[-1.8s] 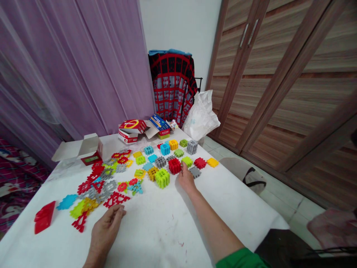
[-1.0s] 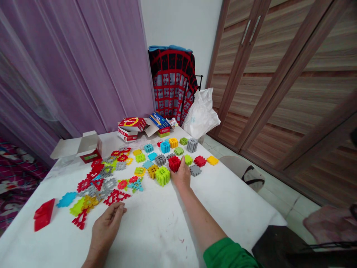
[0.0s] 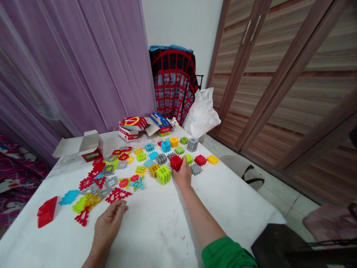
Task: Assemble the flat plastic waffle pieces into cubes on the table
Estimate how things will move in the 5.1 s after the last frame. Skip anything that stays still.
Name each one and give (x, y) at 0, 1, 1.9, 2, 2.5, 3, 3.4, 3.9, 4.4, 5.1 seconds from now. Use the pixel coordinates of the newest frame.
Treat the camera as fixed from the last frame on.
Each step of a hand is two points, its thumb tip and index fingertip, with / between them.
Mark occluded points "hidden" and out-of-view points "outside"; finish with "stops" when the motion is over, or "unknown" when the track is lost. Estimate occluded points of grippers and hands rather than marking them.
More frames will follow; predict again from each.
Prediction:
right hand: (175, 169)/(185, 156) (174, 169)/(184, 157) (175, 169)/(185, 158) (175, 169)/(185, 158) (176, 169)/(187, 158) (174, 169)/(184, 158) (174, 170)/(184, 158) (176, 171)/(184, 159) (183, 175)/(177, 176) (180, 173)/(175, 173)

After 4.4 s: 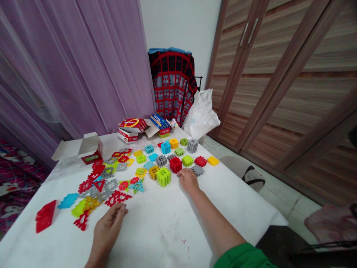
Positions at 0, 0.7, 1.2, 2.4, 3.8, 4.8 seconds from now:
right hand: (183, 176)/(177, 177) (180, 175)/(175, 175) (185, 174)/(181, 170) (179, 177)/(175, 175) (181, 175)/(177, 171) (172, 174)/(168, 168)

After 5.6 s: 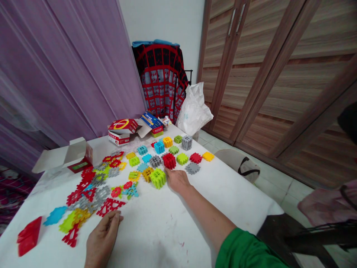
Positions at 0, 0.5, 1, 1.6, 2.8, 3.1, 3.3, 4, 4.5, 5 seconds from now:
right hand: (169, 175)/(165, 171) (169, 175)/(166, 172) (172, 173)/(170, 170) (178, 168)/(178, 161) (189, 161)/(176, 155) (186, 161)/(176, 158) (185, 162)/(177, 162) (188, 142)/(182, 139) (170, 163)/(172, 155) (167, 162)/(172, 152)

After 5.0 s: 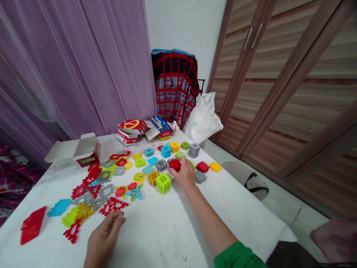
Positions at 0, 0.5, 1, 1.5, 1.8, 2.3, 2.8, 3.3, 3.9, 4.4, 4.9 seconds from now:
red waffle piece: (175, 163) (175, 163) (181, 167) (180, 181) stops
right hand: (173, 168)/(180, 158) (174, 168)/(179, 159) (178, 171)/(183, 162) (180, 185)/(183, 175) (180, 187)/(184, 176) (181, 186)/(183, 177) (182, 187)/(183, 179) (181, 188)/(183, 179) (179, 186)/(183, 178) stops

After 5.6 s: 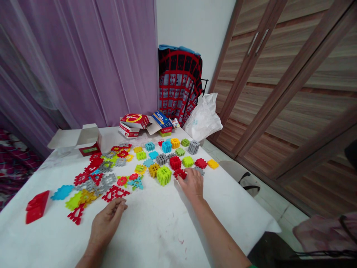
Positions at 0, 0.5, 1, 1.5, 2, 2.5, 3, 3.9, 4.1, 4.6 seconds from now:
small bunch of red waffle pieces: hidden (174, 159) (175, 159) (183, 167) (180, 173) stops
right hand: (181, 175)/(183, 170) (172, 163)/(178, 160) (173, 163)/(178, 160) (182, 170)/(185, 164) (180, 177)/(182, 171) (179, 177)/(182, 171) (179, 178)/(182, 171) (179, 179)/(185, 169) stops

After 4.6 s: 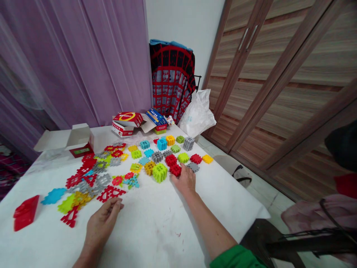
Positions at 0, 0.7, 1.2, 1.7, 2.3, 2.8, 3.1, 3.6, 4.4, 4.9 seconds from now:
small bunch of red waffle pieces: hidden hidden (170, 157) (171, 157) (176, 167) (176, 168) (176, 168) (176, 169) (180, 169) (177, 173)
right hand: (174, 174)/(180, 164) (175, 163)/(176, 159) (168, 162)/(174, 157) (170, 161)/(175, 154) (175, 171)/(178, 161) (175, 173)/(178, 163) (174, 175)/(179, 161) (174, 176)/(183, 160) (178, 175)/(186, 162) (169, 162)/(173, 159)

